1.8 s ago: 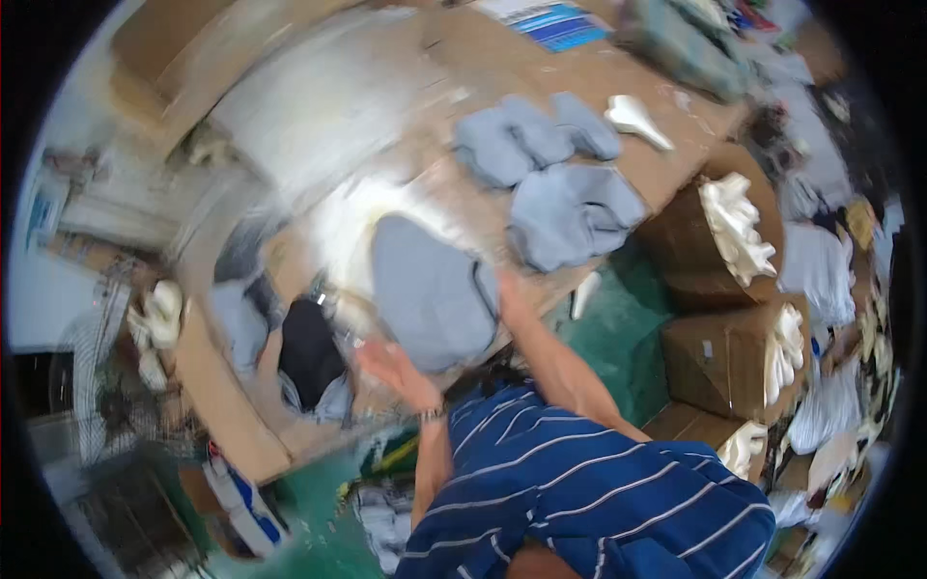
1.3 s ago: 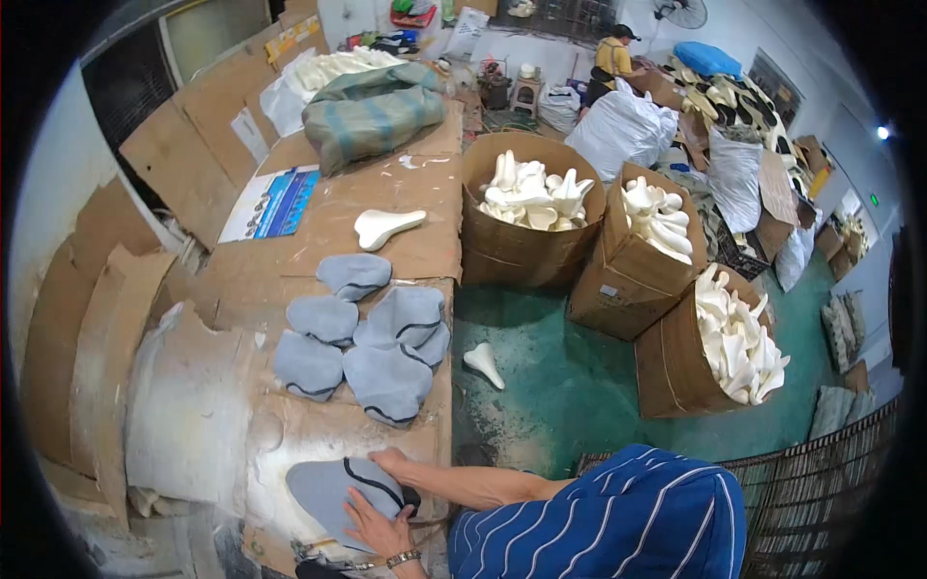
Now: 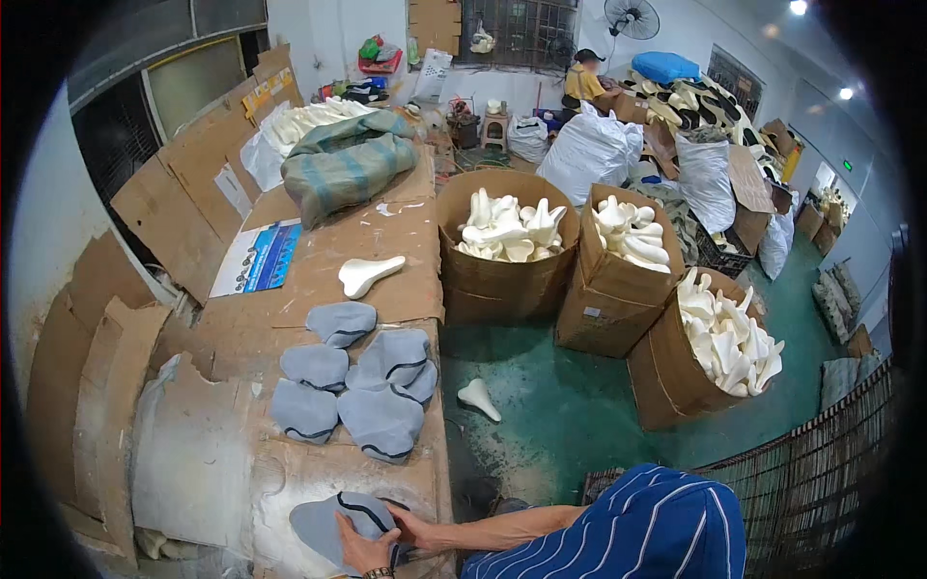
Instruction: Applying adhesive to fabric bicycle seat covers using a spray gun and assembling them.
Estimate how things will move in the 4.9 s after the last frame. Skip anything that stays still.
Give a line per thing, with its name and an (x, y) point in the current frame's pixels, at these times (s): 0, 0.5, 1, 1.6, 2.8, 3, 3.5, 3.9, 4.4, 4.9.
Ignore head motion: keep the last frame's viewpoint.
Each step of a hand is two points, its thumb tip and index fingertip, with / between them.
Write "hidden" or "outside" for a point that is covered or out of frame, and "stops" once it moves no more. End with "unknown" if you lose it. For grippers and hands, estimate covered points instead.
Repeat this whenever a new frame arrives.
large stack of grey seat covers: (342, 527) (343, 527) (348, 510) (346, 506) (352, 538) (353, 532) (352, 525) (349, 522) stops
left hand: (402, 537)/(333, 515) (397, 520)/(339, 504) (399, 515)/(338, 499) (399, 516)/(339, 496) (412, 555)/(347, 543) (407, 557)/(347, 538) (409, 554)/(342, 534) (408, 552)/(340, 535) (398, 556)/(351, 535) (404, 561)/(345, 537)
right hand: (383, 502)/(370, 512) (392, 513)/(382, 526) (390, 504)/(374, 523) (394, 527)/(385, 547) (362, 524)/(344, 505) (367, 523)/(349, 508) (361, 521)/(343, 511) (368, 529)/(347, 515) (397, 526)/(353, 526) (399, 527)/(349, 528)

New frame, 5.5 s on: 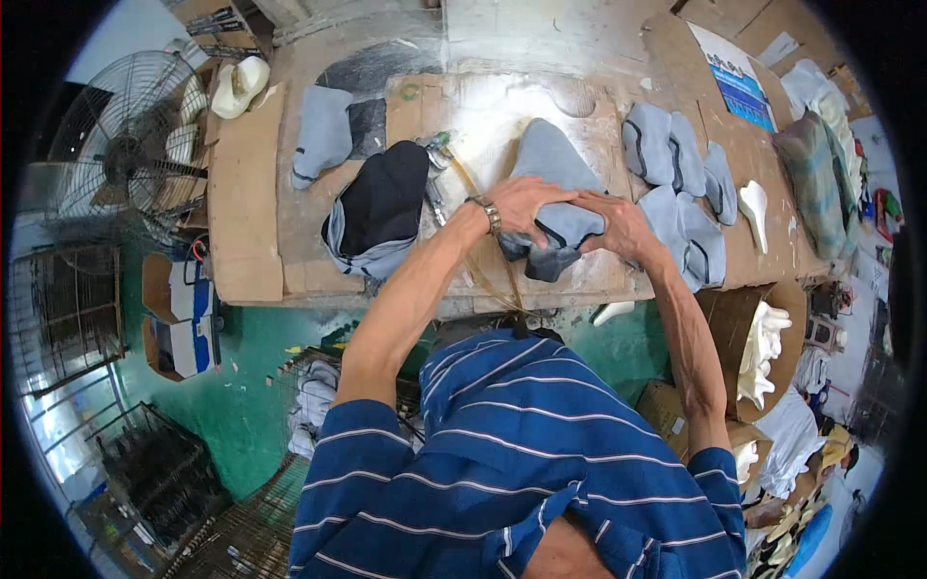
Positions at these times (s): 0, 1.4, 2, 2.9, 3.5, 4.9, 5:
large stack of grey seat covers: (552, 193) (576, 212) (576, 212) (576, 212) (576, 212) (576, 212) hidden
small stack of grey and black seat covers: (378, 210) (375, 212) (469, 150) (576, 237) (565, 204) (585, 180) (581, 215)
left hand: (538, 251)/(571, 192) (382, 216)/(378, 205) (345, 152)/(394, 119) (505, 227)/(527, 210) (488, 191)/(532, 173) (511, 181)/(532, 166) (497, 232)/(525, 214)
right hand: (589, 254)/(573, 200) (508, 302)/(514, 274) (601, 129)/(541, 110) (664, 256)/(640, 241) (617, 262)/(618, 219) (680, 205)/(652, 179) (661, 237)/(637, 217)

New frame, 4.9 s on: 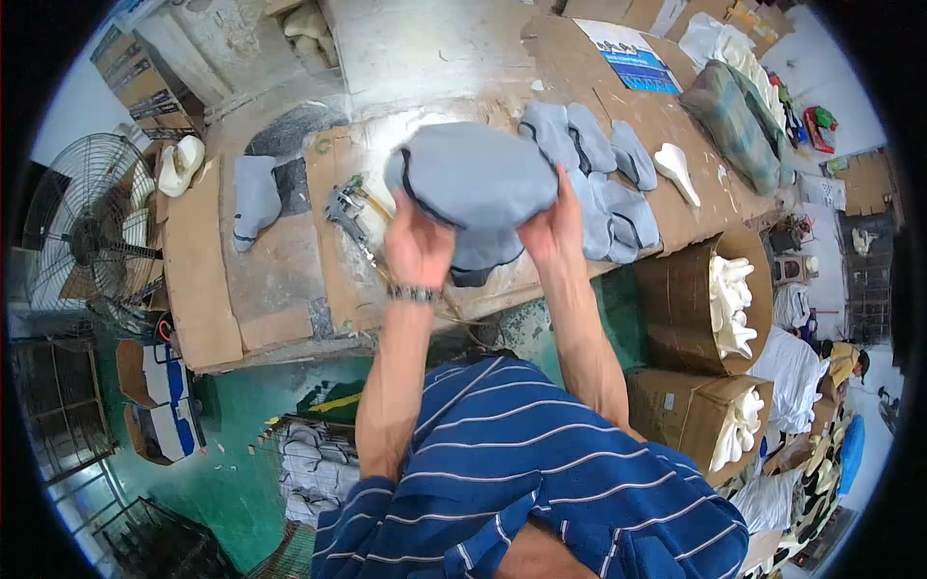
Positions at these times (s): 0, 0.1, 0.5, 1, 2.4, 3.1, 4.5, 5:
small stack of grey and black seat covers: (472, 175) (480, 210) (479, 241) (474, 234) (455, 197) (469, 213) (461, 208) (471, 209)
left hand: (398, 190)/(416, 174) (401, 240)/(425, 220) (412, 266)/(430, 252) (410, 246)/(419, 244) (468, 265)/(466, 209) (463, 275)/(477, 215) (388, 267)/(363, 257) (350, 278)/(369, 287)
right hand: (563, 167)/(532, 155) (558, 204)/(533, 195) (553, 245)/(535, 241) (539, 233)/(531, 238) (491, 252)/(484, 207) (451, 164)/(460, 144) (500, 283)/(484, 216) (370, 275)/(376, 256)

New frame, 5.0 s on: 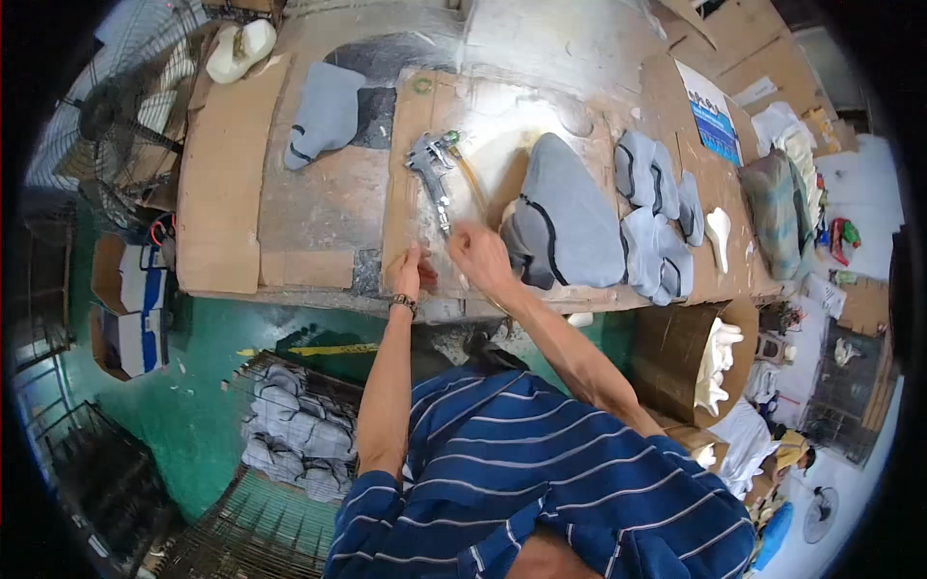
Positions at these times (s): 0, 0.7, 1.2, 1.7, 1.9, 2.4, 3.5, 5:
metal adhesive spray gun: (430, 169) (441, 156) (447, 291) (664, 406) (693, 418) (722, 456) (743, 450) outside
left hand: (411, 240)/(426, 255) (413, 232)/(428, 262) (417, 236)/(431, 256) (569, 300)/(564, 251) (584, 291)/(610, 238) (561, 282)/(582, 215) (408, 414)/(402, 417) (387, 363)/(386, 365)
right hand: (449, 248)/(459, 230) (444, 188)/(455, 169) (461, 313)/(466, 289) (658, 416)/(669, 391) (677, 439)/(702, 399) (704, 471)/(728, 433) (726, 467)/(751, 421) outside/(652, 577)

